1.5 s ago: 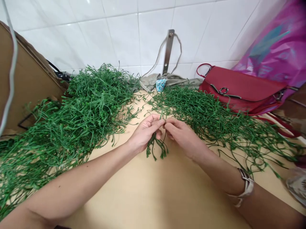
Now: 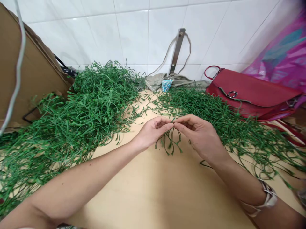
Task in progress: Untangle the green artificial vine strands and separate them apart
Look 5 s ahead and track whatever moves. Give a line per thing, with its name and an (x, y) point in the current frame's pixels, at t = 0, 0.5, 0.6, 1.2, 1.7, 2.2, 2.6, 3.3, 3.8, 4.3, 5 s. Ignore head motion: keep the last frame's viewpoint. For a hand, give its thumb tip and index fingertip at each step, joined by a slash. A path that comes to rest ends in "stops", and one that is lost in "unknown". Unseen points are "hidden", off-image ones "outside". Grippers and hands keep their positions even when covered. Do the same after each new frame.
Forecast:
small bunch of green vine strands: (170, 137) (169, 136) (169, 136) (168, 138) (165, 136) (163, 134) (162, 137) (162, 137) (164, 137) (154, 131) (161, 135)
left hand: (177, 124)/(173, 124) (180, 126)/(173, 127) (180, 125)/(174, 127) (177, 125)/(171, 123) (174, 125)/(168, 122) (172, 122)/(167, 125) (172, 122)/(166, 126) (176, 127)/(170, 126) (178, 128)/(169, 127) (162, 112)/(155, 116) (173, 118)/(165, 121)
right hand: (173, 123)/(174, 123) (178, 127)/(177, 126) (182, 124)/(182, 123) (233, 102)/(227, 94) (177, 124)/(176, 129) (178, 133)/(180, 128) (172, 130)/(169, 136) (165, 133)/(166, 131) (164, 131)/(164, 128) (164, 138)/(162, 145) (167, 125)/(169, 124)

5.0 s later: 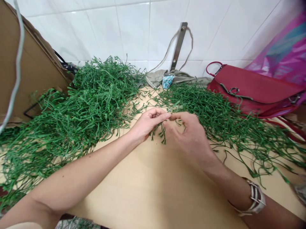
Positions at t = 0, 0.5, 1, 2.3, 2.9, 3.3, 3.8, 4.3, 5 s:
small bunch of green vine strands: (161, 130) (175, 127) (183, 126) (173, 123) (171, 126) (186, 135) (170, 128) (168, 129) (164, 119)
left hand: (174, 114)/(166, 117) (173, 114)/(163, 118) (177, 110)/(168, 117) (176, 118)/(163, 123) (178, 120)/(166, 124) (190, 133)/(178, 136) (177, 116)/(165, 121) (175, 116)/(164, 121) (158, 106)/(153, 112)
right hand: (167, 120)/(169, 120) (175, 119)/(174, 124) (202, 110)/(202, 112) (175, 119)/(173, 122) (171, 123)/(171, 127) (179, 124)/(178, 129) (173, 120)/(181, 130) (169, 125)/(173, 128) (182, 118)/(180, 124)

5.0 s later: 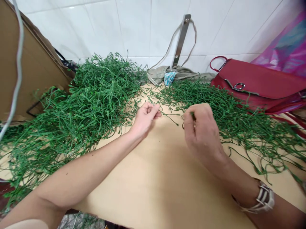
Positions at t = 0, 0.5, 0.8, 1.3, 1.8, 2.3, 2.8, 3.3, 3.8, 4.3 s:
small bunch of green vine strands: (166, 116) (172, 124) hidden hidden hidden hidden hidden hidden hidden hidden
single green vine strand: hidden hidden hidden hidden (176, 116) (178, 112) (174, 110) (164, 108) (174, 113) (178, 108)
left hand: (160, 103)/(155, 109) (172, 109)/(162, 115) (159, 103)/(152, 109) (166, 104)/(164, 111) (168, 104)/(164, 110) (178, 116)/(171, 113) (167, 110)/(165, 108) (165, 110)/(163, 106) (176, 114)/(172, 113) (174, 111)/(169, 111)
right hand: (186, 115)/(184, 121) (171, 126)/(171, 133) (158, 143)/(162, 153) (200, 107)/(203, 97) (179, 113)/(176, 116) (181, 113)/(176, 116) (180, 113)/(180, 118) (173, 123)/(169, 123) (167, 129)/(164, 125) (163, 131)/(164, 118)

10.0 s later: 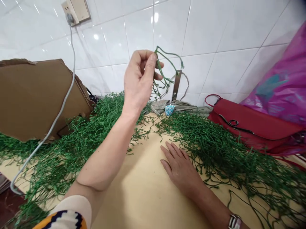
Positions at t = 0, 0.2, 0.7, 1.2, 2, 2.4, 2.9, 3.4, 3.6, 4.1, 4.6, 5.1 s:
tangled clump of green vine strands: (163, 73) (174, 79) (181, 101) (182, 107) (207, 94) (276, 95) (190, 114) (182, 111) stops
left hand: (164, 48)/(164, 50) (184, 51)/(179, 57) (189, 87)/(187, 91) (189, 94)/(188, 94) (158, 111)/(157, 108) (150, 100)/(147, 100) (196, 98)/(200, 97) (192, 95)/(190, 98) (192, 96)/(190, 98) (187, 95)/(183, 103) (186, 98)/(178, 103) (188, 101)/(179, 102)
right hand: (163, 159)/(161, 147) (163, 159)/(161, 147) (183, 141)/(186, 134) (187, 86)/(190, 90) (258, 73)/(261, 75) outside (208, 87)/(208, 86) (209, 84)/(201, 92) (199, 95)/(198, 99) (194, 98)/(199, 100) (199, 96)/(199, 100) (194, 101)/(197, 104)

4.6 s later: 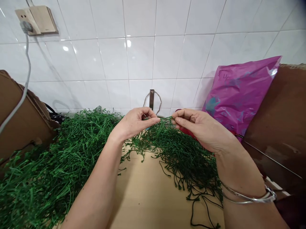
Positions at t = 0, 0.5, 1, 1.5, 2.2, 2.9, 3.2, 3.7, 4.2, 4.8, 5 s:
tangled clump of green vine strands: (159, 131) (160, 132) (161, 132) (171, 142) (165, 130) (171, 133) (167, 131) (167, 132) (191, 137) (170, 131) (170, 131)
left hand: (161, 120)/(155, 123) (163, 122)/(156, 123) (165, 120)/(158, 122) (175, 130)/(171, 133) (166, 114)/(162, 119) (169, 116)/(165, 121) (168, 115)/(166, 118) (170, 120)/(166, 126) (183, 122)/(178, 131) (173, 116)/(169, 123) (173, 118)/(169, 124)
right hand: (171, 119)/(171, 121) (168, 123)/(171, 124) (169, 121)/(175, 123) (181, 123)/(178, 123) (184, 109)/(178, 112) (190, 121)/(187, 122) (183, 111)/(179, 118) (176, 119)/(176, 124) (194, 123)/(189, 123) (173, 116)/(177, 124) (174, 116)/(176, 124)

